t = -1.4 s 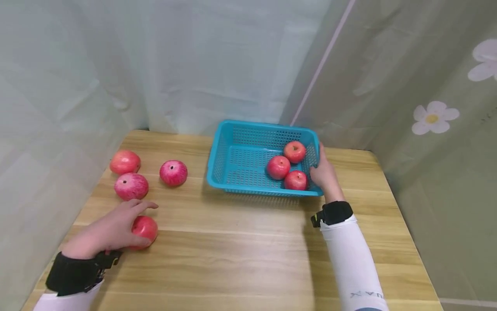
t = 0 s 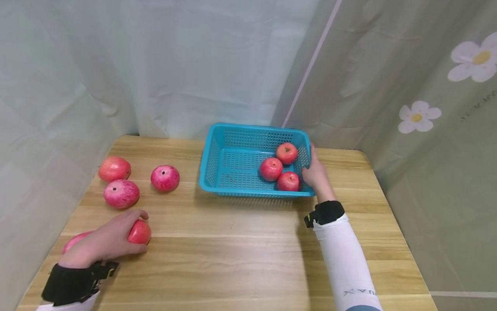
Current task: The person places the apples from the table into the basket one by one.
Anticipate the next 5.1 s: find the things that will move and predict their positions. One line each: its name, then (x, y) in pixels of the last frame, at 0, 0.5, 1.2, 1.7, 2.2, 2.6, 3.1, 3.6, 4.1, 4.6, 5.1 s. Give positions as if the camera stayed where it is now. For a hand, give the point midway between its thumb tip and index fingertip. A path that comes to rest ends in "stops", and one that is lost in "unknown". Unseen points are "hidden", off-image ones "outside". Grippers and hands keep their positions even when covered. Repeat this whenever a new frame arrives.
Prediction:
red apple: (136, 234) (141, 229) (152, 221) (181, 203) (221, 192) (242, 182) (255, 175) (261, 175) (261, 176) (259, 180) (259, 180)
left hand: (138, 236) (141, 232) (153, 221) (183, 202) (224, 193) (241, 182) (257, 174) (262, 173) (262, 177) (262, 181) (263, 184)

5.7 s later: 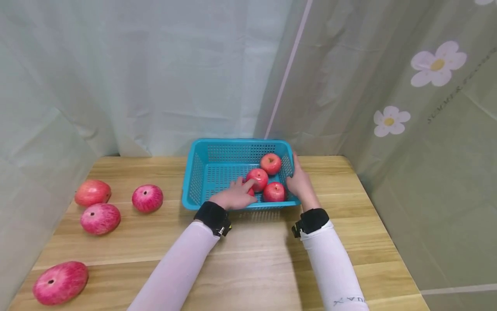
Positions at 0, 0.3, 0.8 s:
left hand: (249, 194) (250, 189) (237, 180)

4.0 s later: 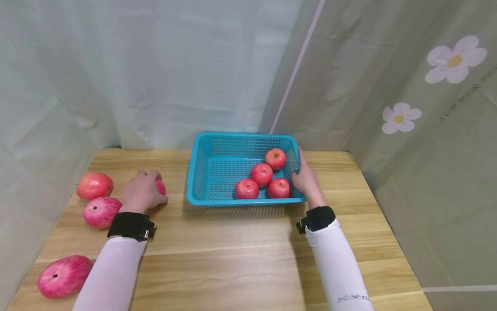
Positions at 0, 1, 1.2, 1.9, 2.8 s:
pink streaked apple: (154, 187) (154, 187) (153, 186) (162, 164) (212, 149)
left hand: (153, 189) (151, 187) (150, 186) (161, 159) (210, 150)

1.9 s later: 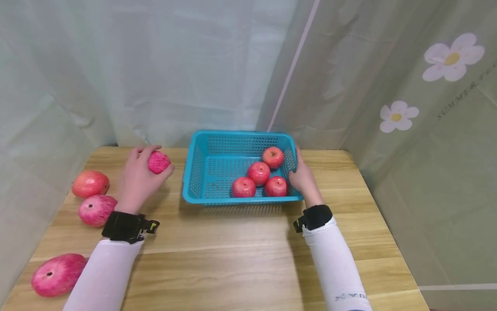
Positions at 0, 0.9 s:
pink streaked apple: (157, 162) (208, 147)
left hand: (157, 157) (207, 149)

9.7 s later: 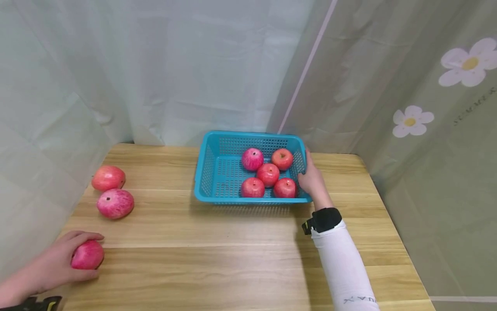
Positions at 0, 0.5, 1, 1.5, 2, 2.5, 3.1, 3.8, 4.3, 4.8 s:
pink streaked apple: (82, 257) (81, 257) (82, 255) (87, 248) (94, 240) (111, 228) (158, 194) (215, 173) (232, 165) (233, 168)
left hand: (92, 256) (89, 257) (93, 253) (91, 243) (97, 236) (117, 224) (160, 194) (215, 175) (232, 169) (232, 166)

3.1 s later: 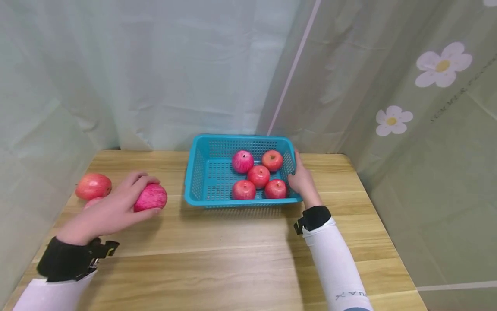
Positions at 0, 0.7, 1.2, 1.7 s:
pink streaked apple: (148, 199) (205, 176) (223, 167) (224, 170)
left hand: (150, 199) (206, 178) (223, 171) (223, 168)

